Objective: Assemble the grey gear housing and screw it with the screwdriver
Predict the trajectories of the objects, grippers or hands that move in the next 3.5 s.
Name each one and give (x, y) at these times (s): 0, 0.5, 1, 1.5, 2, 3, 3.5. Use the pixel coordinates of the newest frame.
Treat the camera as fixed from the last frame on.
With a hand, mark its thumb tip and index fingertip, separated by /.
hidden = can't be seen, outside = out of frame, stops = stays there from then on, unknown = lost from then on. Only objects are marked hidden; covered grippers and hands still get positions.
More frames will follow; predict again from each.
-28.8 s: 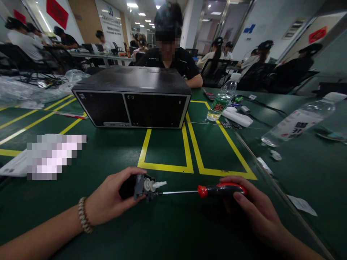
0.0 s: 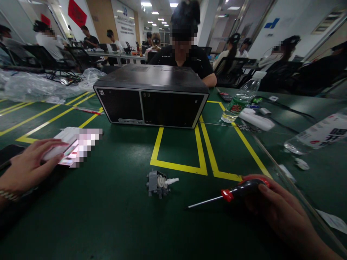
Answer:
red and black screwdriver: (233, 194) (233, 194) (234, 195) (227, 191) (225, 196) (224, 196) (222, 197)
right hand: (256, 182)/(245, 179) (256, 182)/(246, 178) (257, 182)/(246, 176) (261, 193)/(249, 184) (259, 199)/(248, 188) (258, 199)/(246, 188) (258, 204)/(237, 183)

